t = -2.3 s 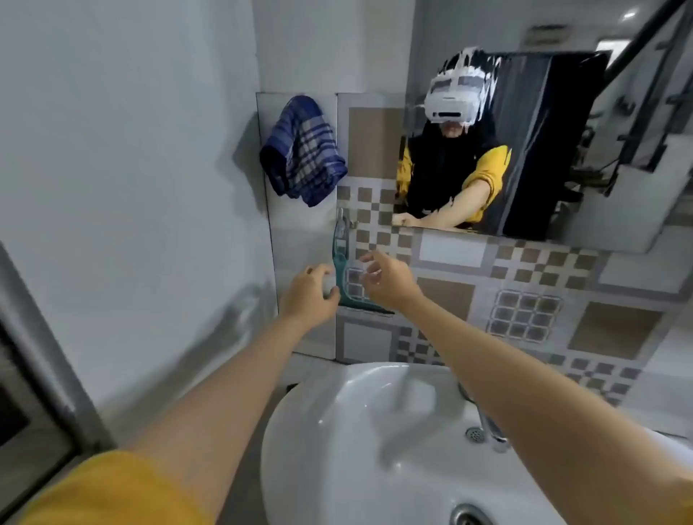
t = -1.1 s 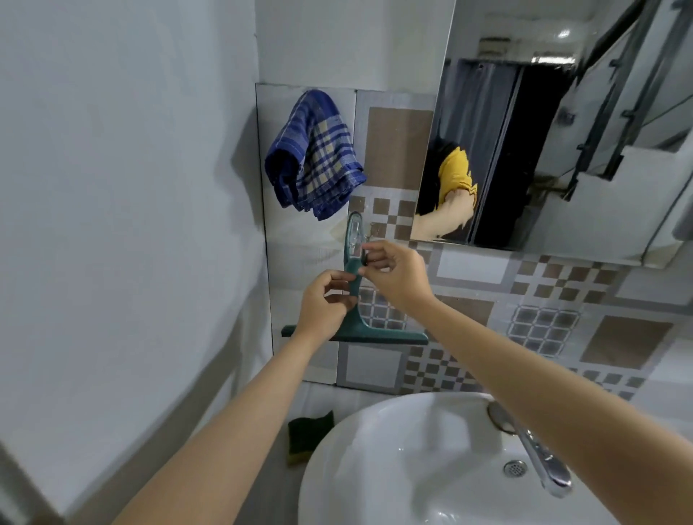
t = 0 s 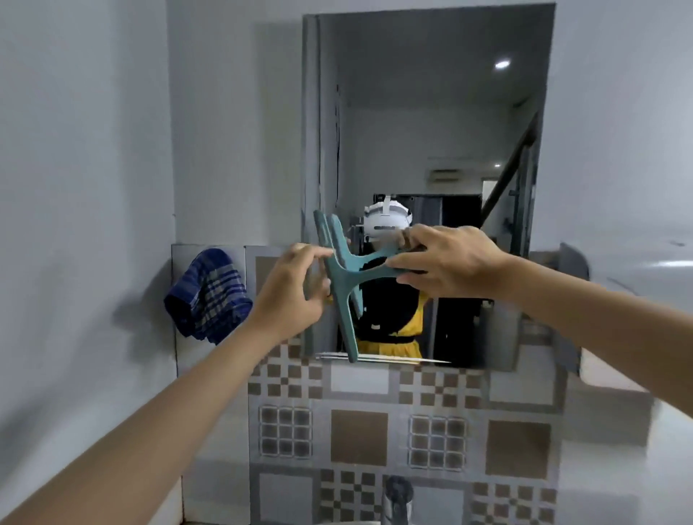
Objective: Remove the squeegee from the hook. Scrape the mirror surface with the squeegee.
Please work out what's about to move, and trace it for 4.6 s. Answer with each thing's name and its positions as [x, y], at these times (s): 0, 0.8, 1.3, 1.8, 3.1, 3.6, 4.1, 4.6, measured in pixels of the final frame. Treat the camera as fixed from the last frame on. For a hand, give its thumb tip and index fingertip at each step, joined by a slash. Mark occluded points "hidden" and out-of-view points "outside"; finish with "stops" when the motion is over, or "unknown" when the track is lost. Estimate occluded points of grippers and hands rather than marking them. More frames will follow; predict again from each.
teal squeegee: [355, 278] [327, 86] [327, 73] [402, 64] [523, 80] [474, 101] [361, 125] [320, 136]
left hand: [327, 283]/[330, 253] [313, 225]/[304, 170] [310, 225]/[301, 168] [311, 225]/[301, 168] [310, 226]/[301, 170] [310, 226]/[297, 170] [312, 223]/[298, 170] [311, 229]/[299, 180]
right hand: [402, 279]/[388, 261] [352, 83]/[354, 67] [350, 71]/[351, 56] [430, 68]/[434, 52] [539, 106]/[547, 102] [470, 109]/[475, 116] [355, 136]/[358, 142] [314, 151]/[322, 150]

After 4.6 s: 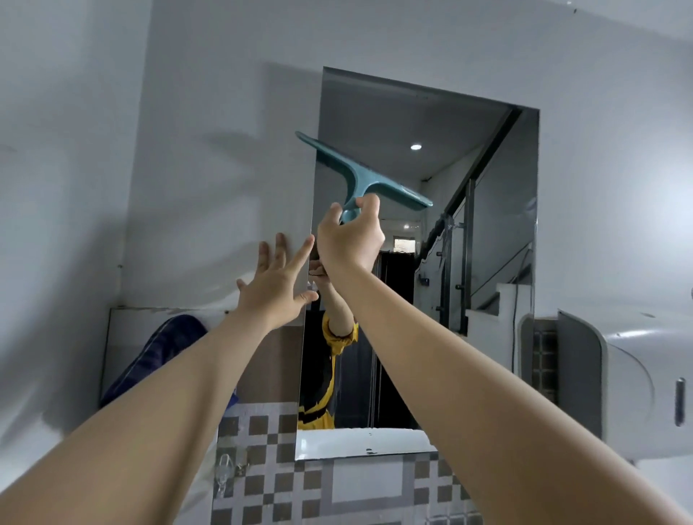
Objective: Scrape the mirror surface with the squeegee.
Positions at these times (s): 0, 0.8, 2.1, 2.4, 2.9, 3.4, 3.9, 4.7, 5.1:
teal squeegee: [358, 189] [427, 222] [515, 253] [507, 271] [462, 285] [358, 281] [371, 294] [415, 295] [442, 300]
left hand: [317, 291]/[309, 233] [316, 332]/[315, 261] [315, 330]/[314, 262] [314, 330]/[313, 263] [313, 339]/[310, 275] [303, 377]/[299, 302] [309, 377]/[301, 314] [310, 391]/[303, 325] [310, 388]/[302, 325]
right hand: [345, 204]/[352, 204] [449, 256]/[450, 236] [530, 288]/[532, 275] [505, 296]/[512, 290] [434, 295]/[451, 294] [319, 304]/[344, 296] [368, 340]/[377, 313] [444, 331]/[440, 304] [474, 338]/[467, 312]

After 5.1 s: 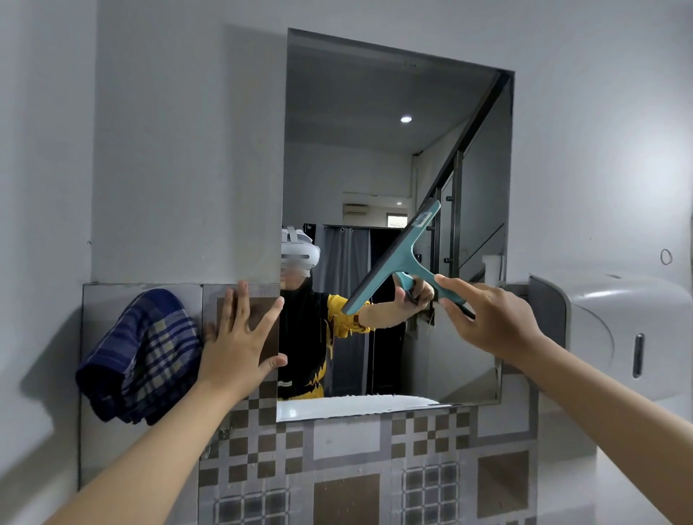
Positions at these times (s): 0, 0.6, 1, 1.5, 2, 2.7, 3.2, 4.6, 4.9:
teal squeegee: [414, 267] [483, 290] [478, 306] [439, 324] [371, 329] [359, 343] [377, 340] [474, 400] [468, 407]
left hand: [288, 356]/[277, 295] [287, 358]/[278, 295] [287, 360]/[277, 297] [290, 354]/[275, 293] [294, 367]/[277, 307] [292, 427]/[288, 364] [283, 420]/[275, 367] stops
right hand: [444, 302]/[438, 278] [498, 332]/[499, 312] [481, 341]/[484, 329] [423, 334]/[431, 336] [348, 350]/[361, 347] [367, 394]/[371, 364] [393, 390]/[396, 359] [472, 438]/[479, 430] [460, 437]/[467, 433]

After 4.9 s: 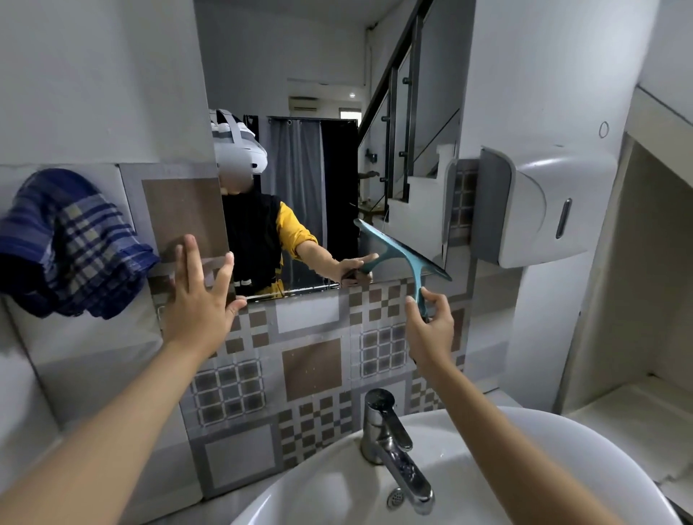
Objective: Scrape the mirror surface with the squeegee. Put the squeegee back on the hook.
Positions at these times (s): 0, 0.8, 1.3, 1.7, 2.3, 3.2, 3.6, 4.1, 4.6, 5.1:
teal squeegee: [417, 273] [353, 296] [318, 311] [304, 321] [315, 336] [256, 400] [233, 386] [170, 416] [165, 436] [177, 401]
left hand: [242, 299]/[228, 257] [241, 302]/[226, 258] [218, 322]/[211, 257] [211, 324]/[208, 258] [215, 325]/[207, 255] [270, 386]/[283, 384] [228, 384]/[241, 377] [174, 422]/[177, 401] [170, 441]/[173, 422] [126, 368]/[123, 353]
right hand: [409, 297]/[416, 294] [340, 316]/[345, 313] [303, 339]/[308, 333] [291, 359]/[297, 348] [308, 373]/[317, 356] [316, 417]/[317, 387] [278, 363]/[287, 317] [195, 359]/[201, 320] [182, 384]/[185, 353] [169, 328]/[170, 308]

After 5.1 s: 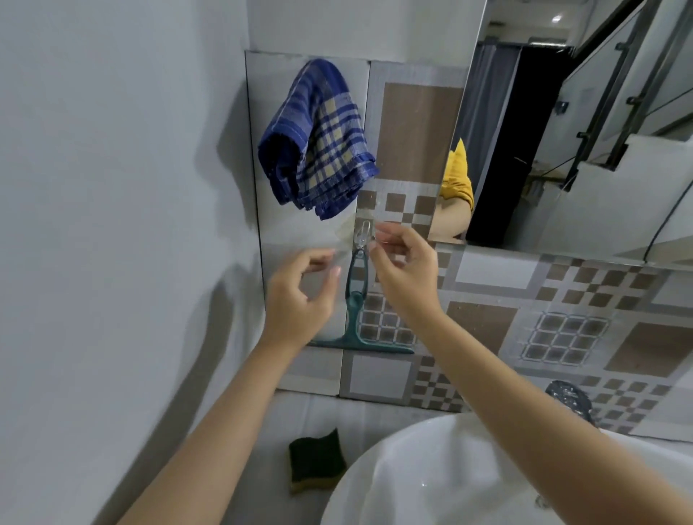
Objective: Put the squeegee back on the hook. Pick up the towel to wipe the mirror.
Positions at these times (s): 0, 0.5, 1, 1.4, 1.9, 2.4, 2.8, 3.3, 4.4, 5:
blue plaid towel: [316, 141] [320, 152] [324, 130] [384, 142] [680, 140] outside outside outside outside outside
left hand: [339, 269]/[337, 255] [320, 59]/[329, 66] [311, 64]/[321, 28] [402, 10]/outside outside outside outside outside outside outside
right hand: [372, 244]/[376, 225] [339, 95]/[351, 74] [335, 65]/[342, 21] [469, 68]/[484, 7] outside outside outside outside outside outside

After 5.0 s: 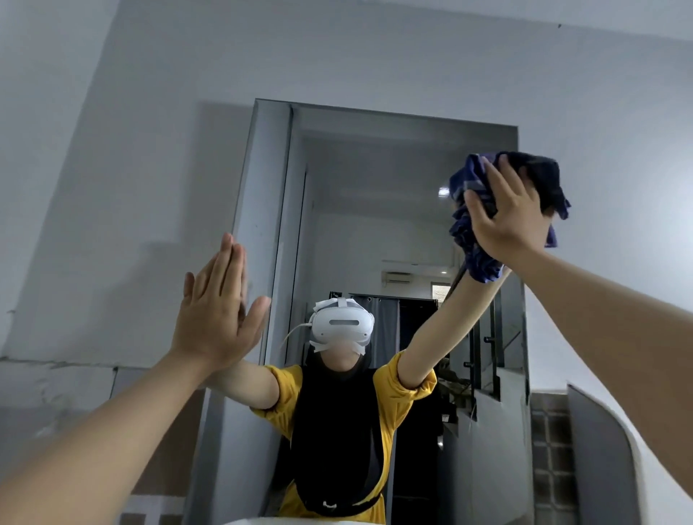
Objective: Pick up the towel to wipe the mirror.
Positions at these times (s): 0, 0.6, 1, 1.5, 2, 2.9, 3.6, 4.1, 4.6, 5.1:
blue plaid towel: [509, 206] [439, 238] [323, 227] [280, 239] [353, 250] [504, 306] [293, 286] [265, 295] [341, 308] [499, 334]
left hand: [264, 295]/[238, 248] [265, 293]/[243, 246] [240, 371]/[234, 318] [238, 374]/[230, 321] [239, 373]/[231, 321] [241, 373]/[229, 319] [211, 417]/[214, 359] [204, 435]/[207, 375] stops
right hand: [469, 191]/[484, 159] [403, 215]/[430, 189] [279, 211]/[300, 180] [241, 263]/[235, 224] [318, 273]/[309, 233] [466, 281]/[496, 254] [248, 279]/[272, 242] [224, 317]/[225, 277] [299, 327]/[297, 285] [458, 330]/[473, 289]

